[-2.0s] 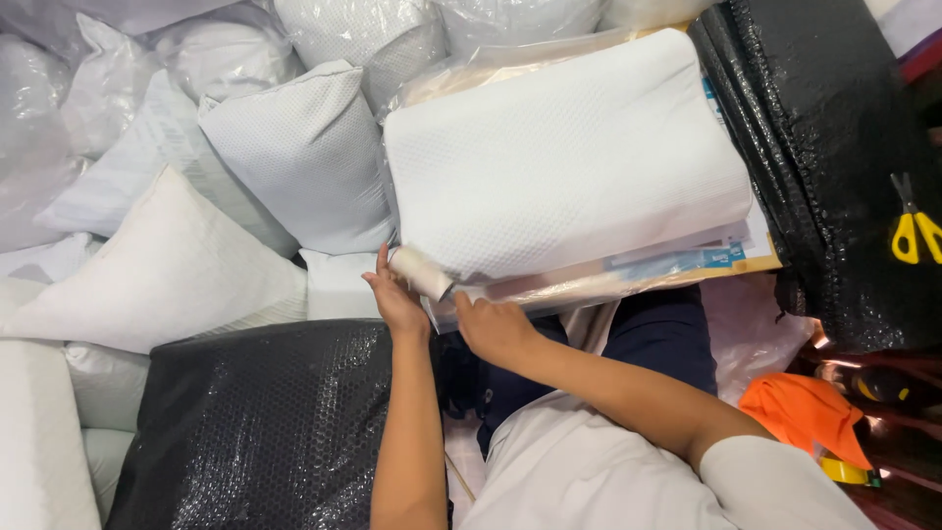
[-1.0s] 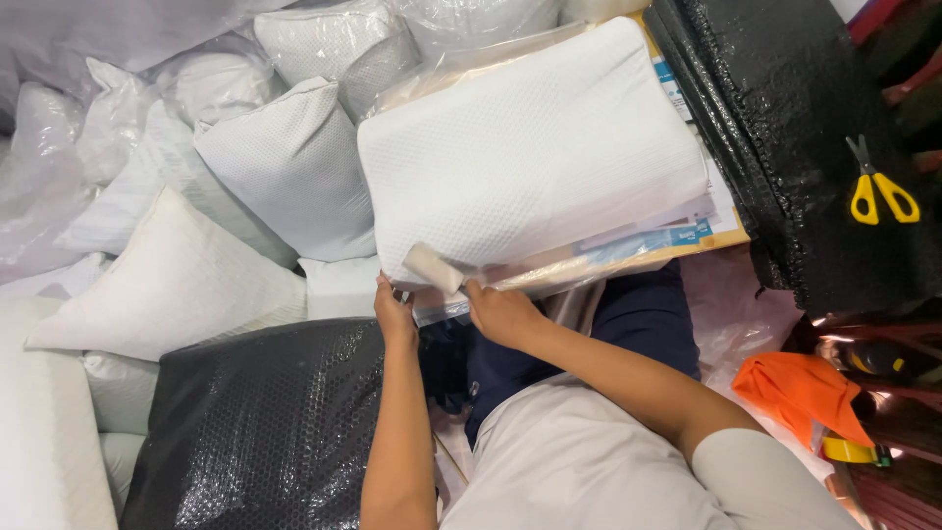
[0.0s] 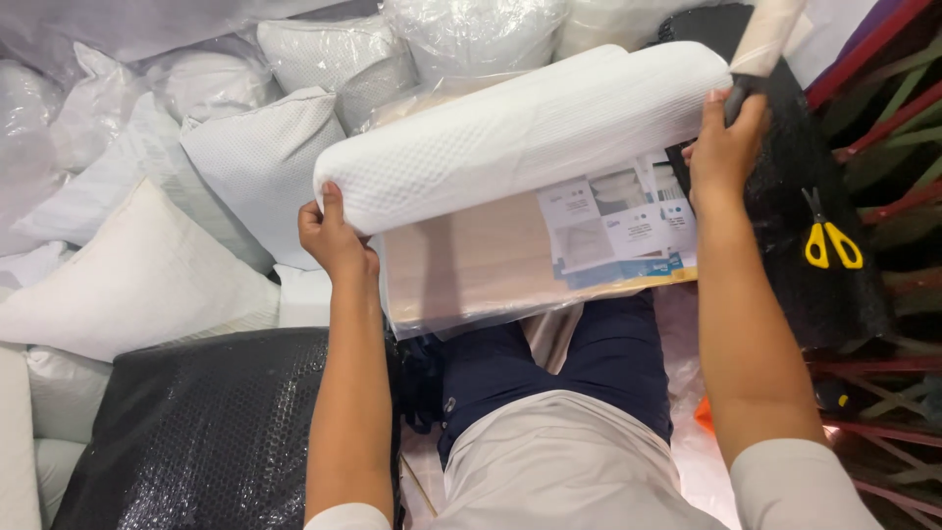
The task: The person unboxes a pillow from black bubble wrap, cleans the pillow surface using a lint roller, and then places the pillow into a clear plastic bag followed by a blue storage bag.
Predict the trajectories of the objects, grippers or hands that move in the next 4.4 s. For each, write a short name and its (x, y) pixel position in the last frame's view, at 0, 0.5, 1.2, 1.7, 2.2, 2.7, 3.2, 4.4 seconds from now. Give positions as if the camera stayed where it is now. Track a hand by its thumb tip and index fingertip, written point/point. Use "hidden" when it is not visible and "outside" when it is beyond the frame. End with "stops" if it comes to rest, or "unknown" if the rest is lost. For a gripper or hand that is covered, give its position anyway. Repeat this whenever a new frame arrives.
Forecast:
white contoured foam pillow: (523, 135) (540, 117) (504, 107) (495, 175) (490, 187) (490, 187) (490, 187) (513, 168)
lint roller with gray handle: (757, 62) (396, 228) (758, 50) outside (573, 130) (430, 143) (607, 75) (615, 186)
left hand: (326, 185)/(333, 209) (348, 179)/(355, 201) (314, 146)/(320, 156) (284, 149)/(280, 140) (398, 220)/(386, 199) (398, 222)/(386, 201) (397, 199)/(394, 184) (361, 243)/(357, 226)
right hand: (718, 93)/(721, 102) (422, 266)/(423, 247) (690, 81)/(711, 85) (724, 7)/(727, 30) (580, 162)/(587, 154) (451, 168)/(455, 157) (607, 108)/(617, 101) (615, 228)/(623, 222)

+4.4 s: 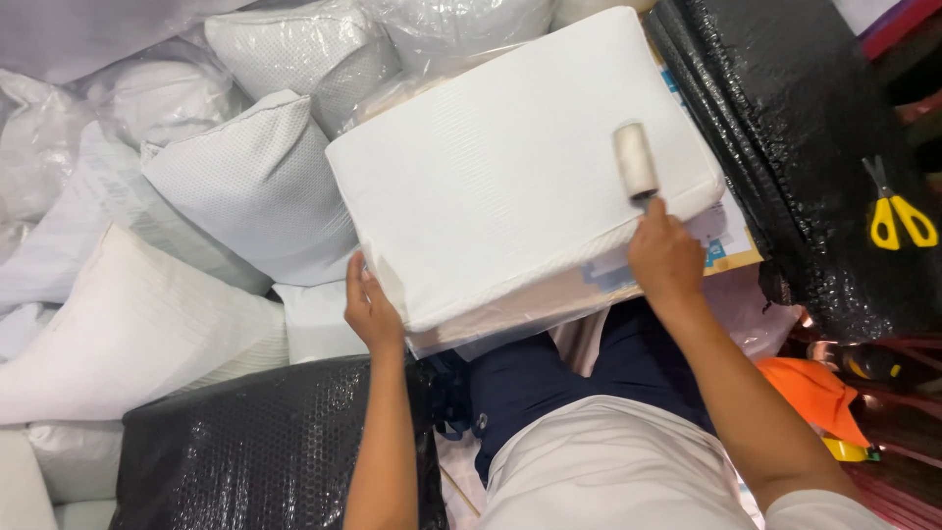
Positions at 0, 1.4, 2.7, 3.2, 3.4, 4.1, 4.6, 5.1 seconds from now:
white contoured foam pillow: (523, 169) (553, 173) (535, 166) (505, 232) (428, 207) (467, 179) (537, 161) (585, 175)
lint roller with gray handle: (639, 177) (693, 187) (711, 157) (717, 98) (657, 65) (729, 102) (494, 316) (826, 186)
left hand: (366, 276)/(358, 255) (381, 268)/(365, 264) (415, 266)/(428, 278) (423, 379)/(388, 342) (406, 416)/(378, 367) (312, 378)/(328, 311) (454, 300)/(402, 259) (548, 307)/(535, 265)
right hand: (642, 225)/(650, 216) (685, 237)/(700, 219) (661, 175)/(675, 184) (648, 178)/(672, 173) (594, 138)/(617, 145) (714, 144)/(680, 152) (531, 365)/(526, 356) (788, 206)/(762, 215)

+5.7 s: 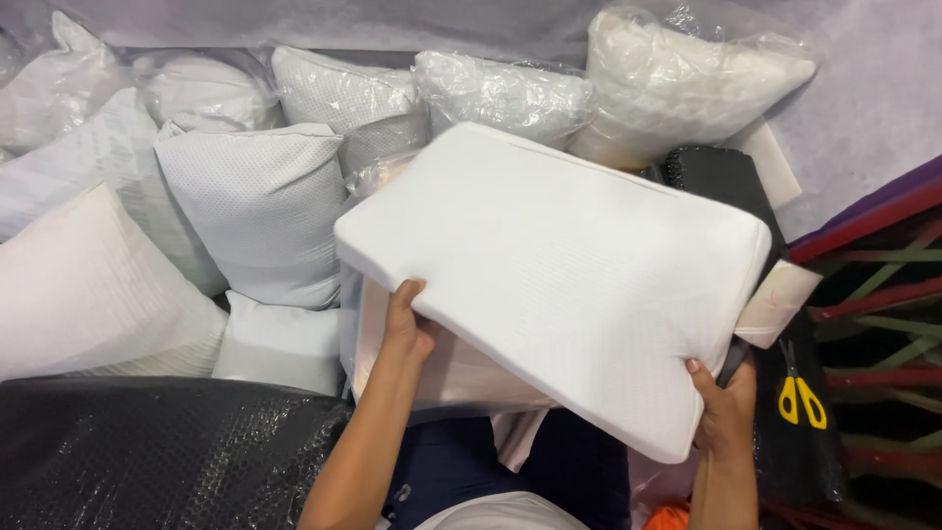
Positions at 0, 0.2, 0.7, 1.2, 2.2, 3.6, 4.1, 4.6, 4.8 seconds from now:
white contoured foam pillow: (567, 272) (481, 223) (485, 256) (497, 269) (462, 276) (577, 317) (589, 341) (502, 272) (495, 266)
lint roller with gray handle: (765, 321) (731, 232) (579, 305) (598, 316) (721, 328) (779, 372) (821, 378) (705, 337) (694, 321)
left hand: (423, 285)/(419, 267) (383, 307)/(372, 288) (461, 330)/(450, 335) (313, 287)/(324, 300) (338, 371)/(336, 373) (429, 288)/(430, 295) (458, 311)/(439, 294) (471, 255)/(442, 211) (466, 264)/(463, 225)
right hand: (692, 360)/(720, 335) (687, 257)/(688, 266) (529, 301)/(528, 312) (553, 308)/(552, 324) (657, 315)/(652, 330) (732, 356)/(758, 367) (748, 381)/(792, 358) (679, 336)/(665, 348) (676, 333)/(668, 343)

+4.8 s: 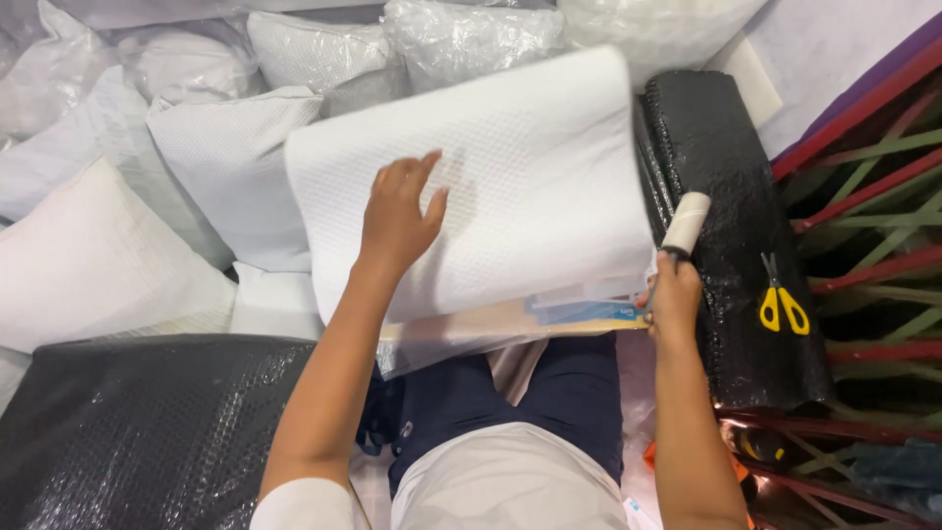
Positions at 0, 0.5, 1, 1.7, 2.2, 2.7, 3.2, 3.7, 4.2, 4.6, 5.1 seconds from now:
white contoured foam pillow: (471, 191) (474, 182) (474, 182) (474, 182) (474, 182) (474, 182) (474, 182) (489, 198) (468, 227) stops
lint roller with gray handle: (679, 240) (616, 189) (464, 196) (364, 165) (599, 114) (365, 221) (492, 246) (675, 213) (636, 236) (554, 186) outside
left hand: (443, 192)/(437, 154) (406, 245)/(397, 224) (391, 263)/(391, 248) (390, 271)/(395, 258) (389, 274)/(394, 259) (381, 279)/(381, 264) (372, 274)/(380, 259) (370, 253)/(372, 247) (415, 225)/(407, 221) (432, 231)/(428, 216) (427, 236)/(428, 215)
right hand: (661, 253)/(656, 265) (611, 223)/(624, 215) (480, 230)/(476, 215) (380, 185)/(375, 174) (607, 136)/(609, 131) (388, 239)/(377, 226) (504, 283)/(503, 271) (667, 247)/(678, 240) (635, 272)/(644, 261) (577, 223)/(572, 210) (519, 42)/(523, 16)

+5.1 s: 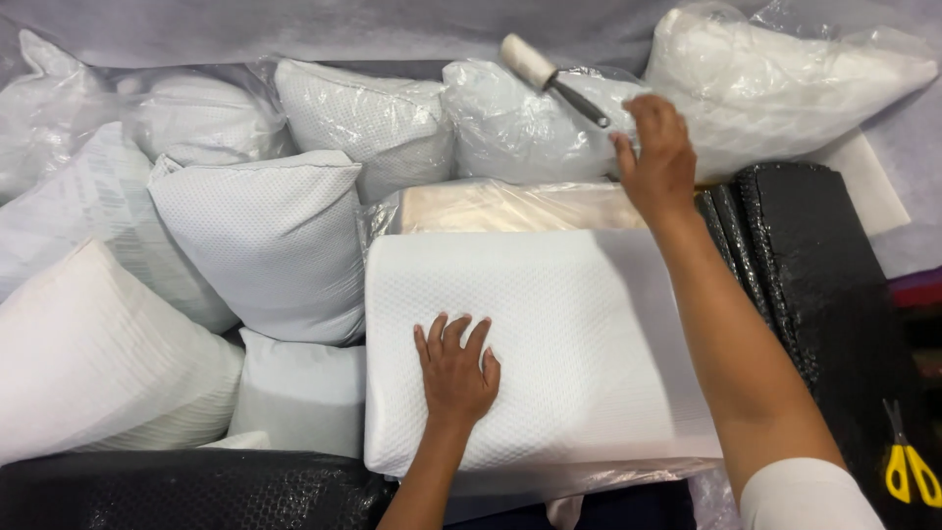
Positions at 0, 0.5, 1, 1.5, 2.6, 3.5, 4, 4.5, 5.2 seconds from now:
white contoured foam pillow: (537, 350) (547, 345) (559, 347) (559, 352) (547, 350) stops
clear plastic bag: hidden hidden outside (706, 498) outside (507, 443) (535, 413) (533, 309) (505, 355)
left hand: (486, 353)/(487, 325) (478, 346)/(483, 322) (494, 432)/(498, 398) (503, 438)/(498, 399) outside/(661, 507) (333, 418)/(310, 393) (301, 407)/(275, 392) (326, 393)/(151, 384) (495, 453)/(480, 454)
right hand: (614, 136)/(626, 109) (670, 408)/(668, 388) (667, 469)/(672, 451) (679, 491)/(686, 493) outside (660, 456)/(689, 425) (702, 464)/(729, 440) (789, 420)/(796, 371) (750, 429)/(762, 421)

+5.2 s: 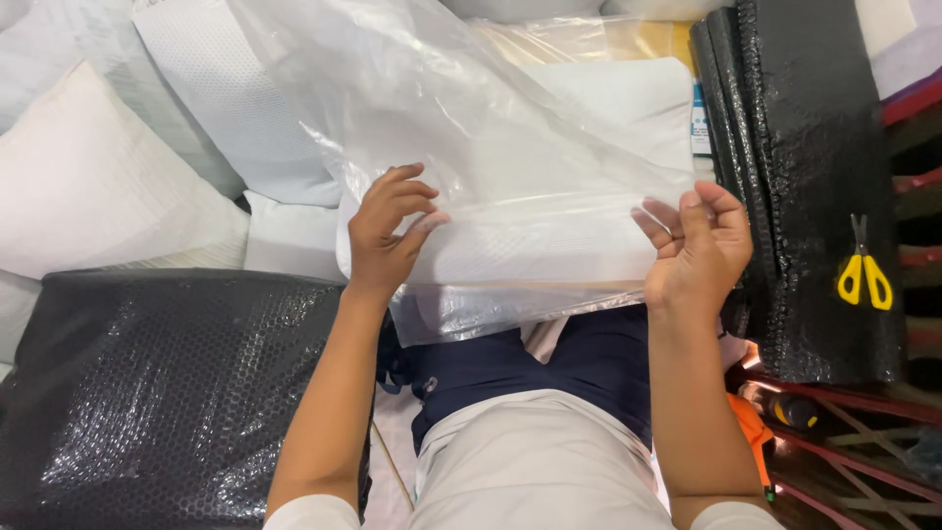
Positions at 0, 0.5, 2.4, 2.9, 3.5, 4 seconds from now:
white contoured foam pillow: (518, 177) (518, 177) (541, 200) (500, 220) stops
clear plastic bag: (464, 132) (425, 159) (228, 163) (267, 218) (180, 185) (374, 267)
left hand: (451, 213)/(437, 212) (339, 257)/(344, 244) (203, 175)/(218, 156) (206, 134)/(159, 119) (59, 242)/outside (250, 342)/(226, 307)
right hand: (692, 197)/(703, 189) (624, 270)/(653, 242) (630, 353)/(638, 357) (519, 332)/(527, 285) (391, 264)/(385, 266) (543, 251)/(538, 225)

